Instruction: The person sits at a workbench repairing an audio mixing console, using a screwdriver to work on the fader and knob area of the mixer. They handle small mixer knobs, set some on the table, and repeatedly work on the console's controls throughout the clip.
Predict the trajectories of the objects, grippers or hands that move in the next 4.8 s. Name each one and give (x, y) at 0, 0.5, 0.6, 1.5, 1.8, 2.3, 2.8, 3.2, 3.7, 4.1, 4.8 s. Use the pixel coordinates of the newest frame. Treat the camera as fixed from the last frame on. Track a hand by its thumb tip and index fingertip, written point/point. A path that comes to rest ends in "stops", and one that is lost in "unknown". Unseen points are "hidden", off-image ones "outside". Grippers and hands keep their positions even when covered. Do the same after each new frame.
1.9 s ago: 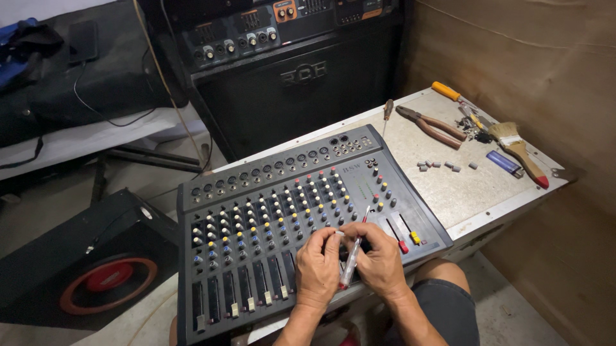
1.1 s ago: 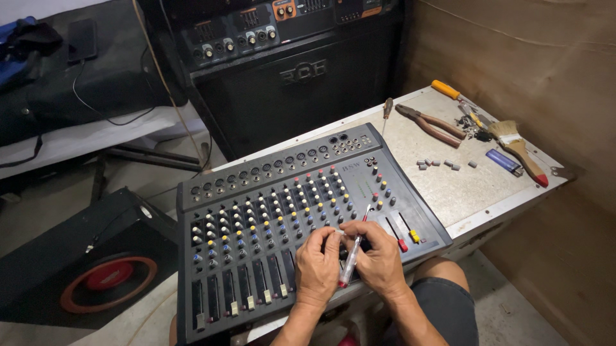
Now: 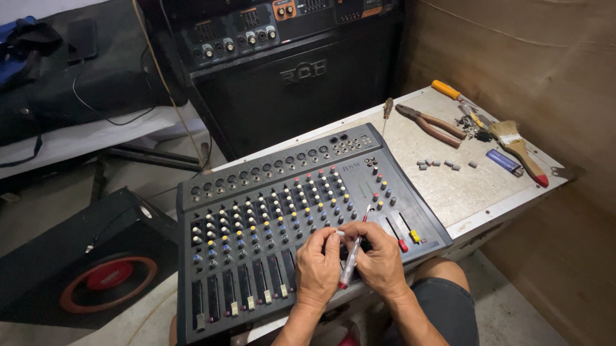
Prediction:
small gray mixer knob with red top: (340, 233) (340, 231) (339, 231) (338, 234) (338, 233) (338, 235) (338, 235) (340, 234) (342, 235) (337, 233) (318, 217)
left hand: (334, 233)/(333, 231) (333, 232)/(331, 228) (332, 233)/(331, 227) (333, 237)/(332, 230) (334, 235)/(332, 228) (334, 238)/(332, 231) (335, 239)/(333, 229) (334, 239)/(334, 229) (336, 240)/(336, 231) (335, 239)/(335, 228) (313, 220)/(313, 212)

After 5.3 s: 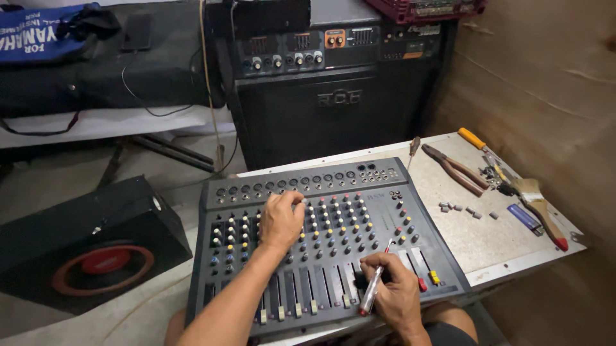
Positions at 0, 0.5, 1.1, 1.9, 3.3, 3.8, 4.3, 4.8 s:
clear tester screwdriver with red cap: (373, 285) (373, 286) (352, 246) (352, 250) (360, 249) (430, 250) (465, 251) (455, 246)
left hand: (301, 203)/(300, 199) (304, 201)/(303, 195) (308, 199)/(306, 194) (307, 198)/(307, 197) (297, 200)/(306, 192) (315, 205)/(312, 196) (411, 226)/(411, 218) (442, 217)/(446, 211)
right hand: (363, 266)/(368, 263) (366, 266)/(370, 262) (344, 229)/(347, 228) (343, 233)/(347, 232) (348, 230)/(351, 229) (422, 230)/(429, 231) (462, 237)/(466, 239) (458, 234)/(464, 232)

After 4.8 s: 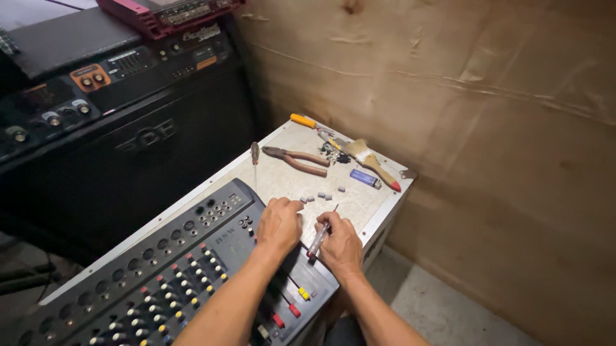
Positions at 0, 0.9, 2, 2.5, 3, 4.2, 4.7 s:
clear tester screwdriver with red cap: (320, 237) (321, 238) (327, 297) outside outside outside outside
small gray mixer knob: hidden hidden (201, 345) (203, 345) outside (200, 344) outside
left hand: (299, 215)/(301, 206) (301, 209)/(302, 209) outside/(200, 342) outside/(200, 340) outside/(200, 342) outside/(197, 337) outside/(199, 343)
right hand: (317, 225)/(321, 220) (321, 226)/(325, 222) (291, 273)/(279, 267) (220, 344)/(217, 333) outside outside outside

